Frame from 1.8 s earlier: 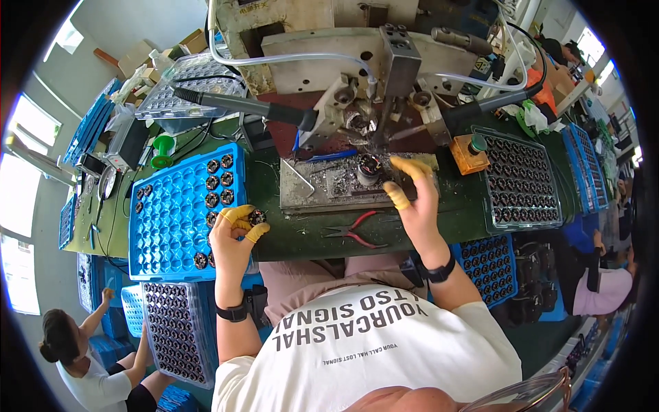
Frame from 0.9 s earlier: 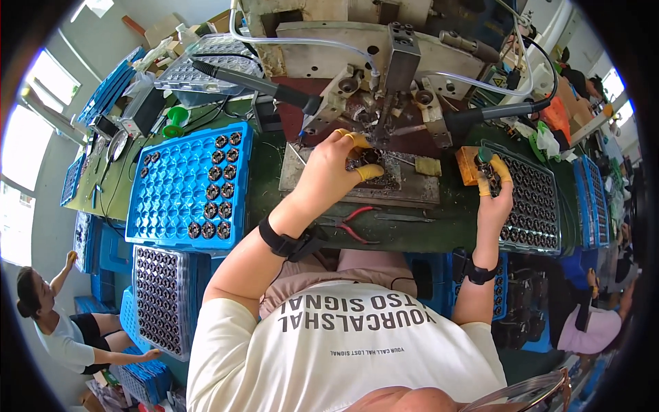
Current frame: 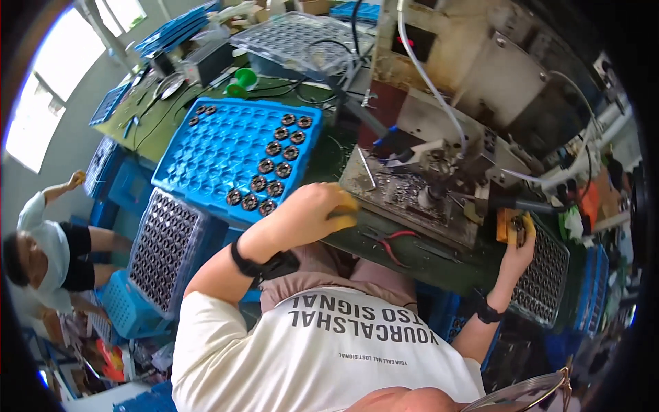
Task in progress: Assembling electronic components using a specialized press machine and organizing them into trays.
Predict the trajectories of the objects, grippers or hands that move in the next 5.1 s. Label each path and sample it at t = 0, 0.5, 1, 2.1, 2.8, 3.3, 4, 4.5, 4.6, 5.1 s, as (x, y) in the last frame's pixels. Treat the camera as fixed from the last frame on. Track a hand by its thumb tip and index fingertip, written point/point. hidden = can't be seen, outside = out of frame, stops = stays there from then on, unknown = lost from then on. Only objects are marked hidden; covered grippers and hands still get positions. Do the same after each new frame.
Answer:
round black component: (518, 227) (452, 263) (276, 175) (247, 177) stops
round black component: (437, 192) (437, 192) (437, 192) (437, 192) (437, 192) (457, 205) (483, 234) (483, 241) (482, 242) (513, 224)
round black component: (211, 110) (211, 110) (217, 106) (215, 150) (312, 187) (422, 188) (436, 192) (432, 188) (433, 189) (440, 191)
left hand: (349, 220)/(354, 205) (212, 116)/(213, 110) (223, 107)/(217, 100) (226, 164)/(223, 141) (308, 202)/(310, 175) (412, 202)/(419, 174) (429, 206)/(428, 175) (426, 204)/(419, 172) (426, 203)/(421, 174) (394, 213)/(402, 165)
right hand: (513, 227)/(524, 219) (442, 266)/(456, 247) (274, 191)/(279, 169) (441, 251)/(441, 244) (435, 241)/(445, 231) (436, 213)/(456, 195) (457, 248)/(477, 221) (455, 253)/(477, 228) (456, 253)/(478, 229) (506, 230)/(520, 222)

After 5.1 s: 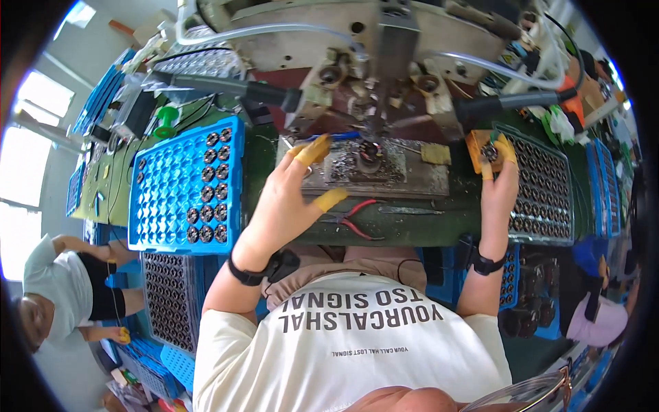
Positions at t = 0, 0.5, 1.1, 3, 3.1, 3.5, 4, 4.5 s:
round black component: (489, 152) (499, 173) (464, 238) (509, 296) (510, 297) (501, 282) (510, 250) hidden
round black component: (140, 177) hidden hidden (219, 210) (221, 210) (242, 207) (240, 200) (219, 210)
left hand: (339, 193)/(326, 140) (150, 173)/(146, 170) (142, 169)/(140, 163) (225, 221)/(212, 191) (229, 220)/(217, 190) (243, 219)/(236, 191) (241, 209)/(234, 180) (222, 219)/(211, 192)
right hand: (486, 159)/(498, 146) (495, 172)/(505, 156) (444, 245)/(466, 216) (490, 299)/(497, 272) (490, 300)/(497, 273) (477, 287)/(497, 258) (507, 250)/(512, 243) (502, 222)/(506, 218)

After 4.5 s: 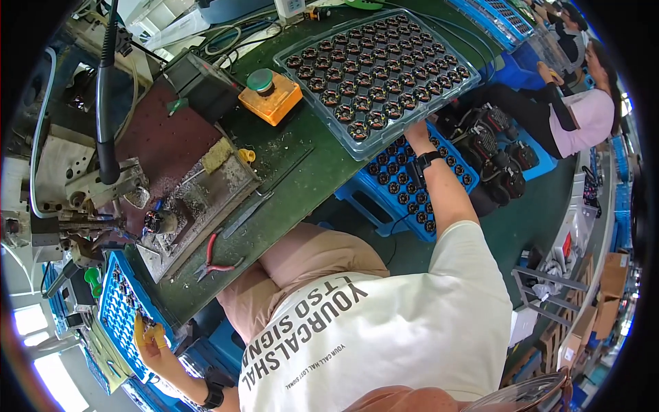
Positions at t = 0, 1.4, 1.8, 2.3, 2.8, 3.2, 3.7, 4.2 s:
round black component: (154, 220) (196, 185) (232, 158) (191, 234) (229, 138) (285, 104) (303, 127) (371, 71)
round black component: (148, 324) (159, 222) (161, 217) (164, 218) (157, 224) (148, 230) stops
left hand: (156, 328)/(137, 317) (176, 218)/(149, 205) (182, 221)/(158, 205) (184, 224)/(159, 212) (183, 224)/(146, 205) (135, 307)/(129, 297) (117, 318)/(114, 324) (102, 339)/(98, 335)
right hand: (400, 117)/(402, 110) (206, 199)/(200, 162) (238, 175)/(240, 138) (209, 251)/(188, 221) (239, 143)/(229, 117) (288, 107)/(283, 85) (305, 142)/(295, 112) (368, 80)/(368, 54)

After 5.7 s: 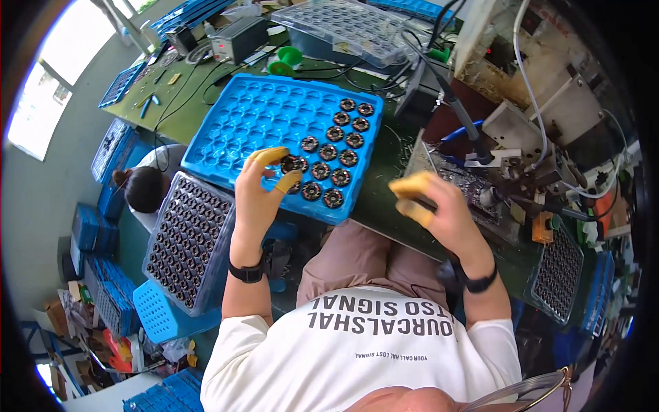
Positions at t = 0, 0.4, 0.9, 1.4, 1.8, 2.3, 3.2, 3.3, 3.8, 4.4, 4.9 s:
round black component: (495, 194) (495, 194) (498, 190) (529, 223) (543, 227) (543, 233) (343, 129) (337, 126) (313, 129) stops
round black component: (292, 166) (302, 157) (337, 169) (480, 186) (481, 189) (486, 191) stops
left hand: (297, 175)/(283, 150) (304, 168)/(303, 144) (346, 183)/(335, 153) (484, 203)/(484, 173) (483, 205)/(483, 173) (439, 220)/(446, 181) (296, 250)/(291, 241) (292, 249)/(288, 241) (299, 220)/(288, 201) (129, 231)/(104, 253) (309, 177)/(286, 148)
right hand: (398, 208)/(397, 189) (493, 251)/(496, 240) (486, 201)/(496, 188) (510, 231)/(527, 216) (531, 229)/(545, 221) (540, 233)/(553, 223) (343, 143)/(346, 124) (338, 138)/(342, 121) (365, 153)/(363, 133) (458, 244)/(461, 237) (496, 230)/(503, 221)

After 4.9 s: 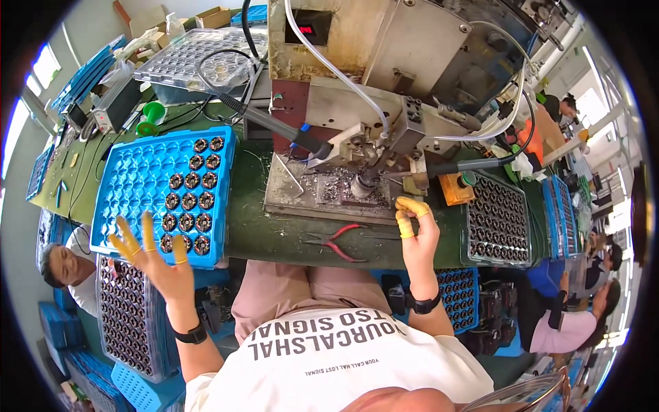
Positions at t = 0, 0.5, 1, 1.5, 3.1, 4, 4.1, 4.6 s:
blue plastic tray: (163, 194) (163, 194) (163, 194) (163, 194) (150, 201) (184, 317) (199, 320) (483, 343)
round black component: (169, 221) (169, 221) (169, 221) (169, 221) (168, 216) (267, 372) (286, 379) (519, 393)
round black component: (172, 201) (172, 201) (172, 201) (172, 201) (171, 196) (248, 328) (270, 337) (529, 376)
round black component: (176, 181) (176, 181) (176, 181) (176, 181) (173, 178) (233, 291) (254, 300) (537, 364)
round black component: (367, 179) (367, 179) (387, 175) (204, 159) (176, 162) (225, 253) (244, 261) (544, 347)
right hand: (398, 214)/(403, 202) (390, 217)/(393, 207) (385, 185)/(400, 163) (201, 172)/(205, 154) (220, 229)/(219, 181) (365, 371)/(340, 283) (376, 373)/(356, 291) (527, 390)/(538, 353)

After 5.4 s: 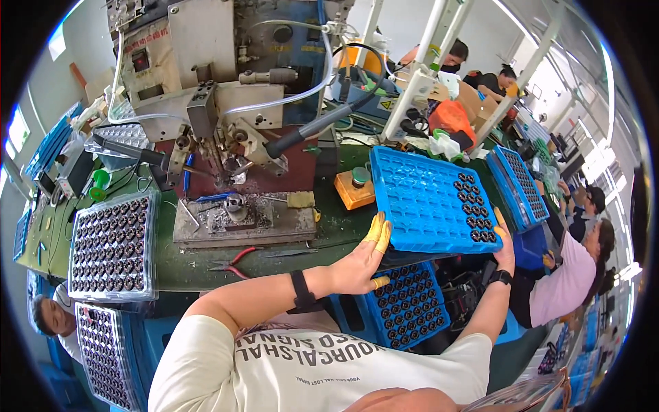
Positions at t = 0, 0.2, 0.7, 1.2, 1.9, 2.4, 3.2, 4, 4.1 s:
blue plastic tray: (432, 203) (429, 205) (423, 206) (393, 207) stops
round black component: hidden hidden hidden (116, 271) (99, 282) (108, 276) (240, 203) (251, 200) (252, 200)
left hand: (388, 278)/(389, 222) (388, 280)/(392, 224) (381, 289)/(391, 237) (293, 311)/(307, 280) (105, 277)/(98, 270) (115, 280)/(106, 266) (249, 210)/(241, 186) (264, 212)/(252, 189) (264, 212)/(251, 189)
right hand: (496, 228)/(494, 210) (488, 231)/(486, 214) (484, 229)/(481, 215) (504, 214)/(510, 207) (248, 260)/(251, 253) (239, 260)/(244, 254) (285, 257)/(286, 253) (300, 257)/(300, 252) (300, 257)/(300, 252)

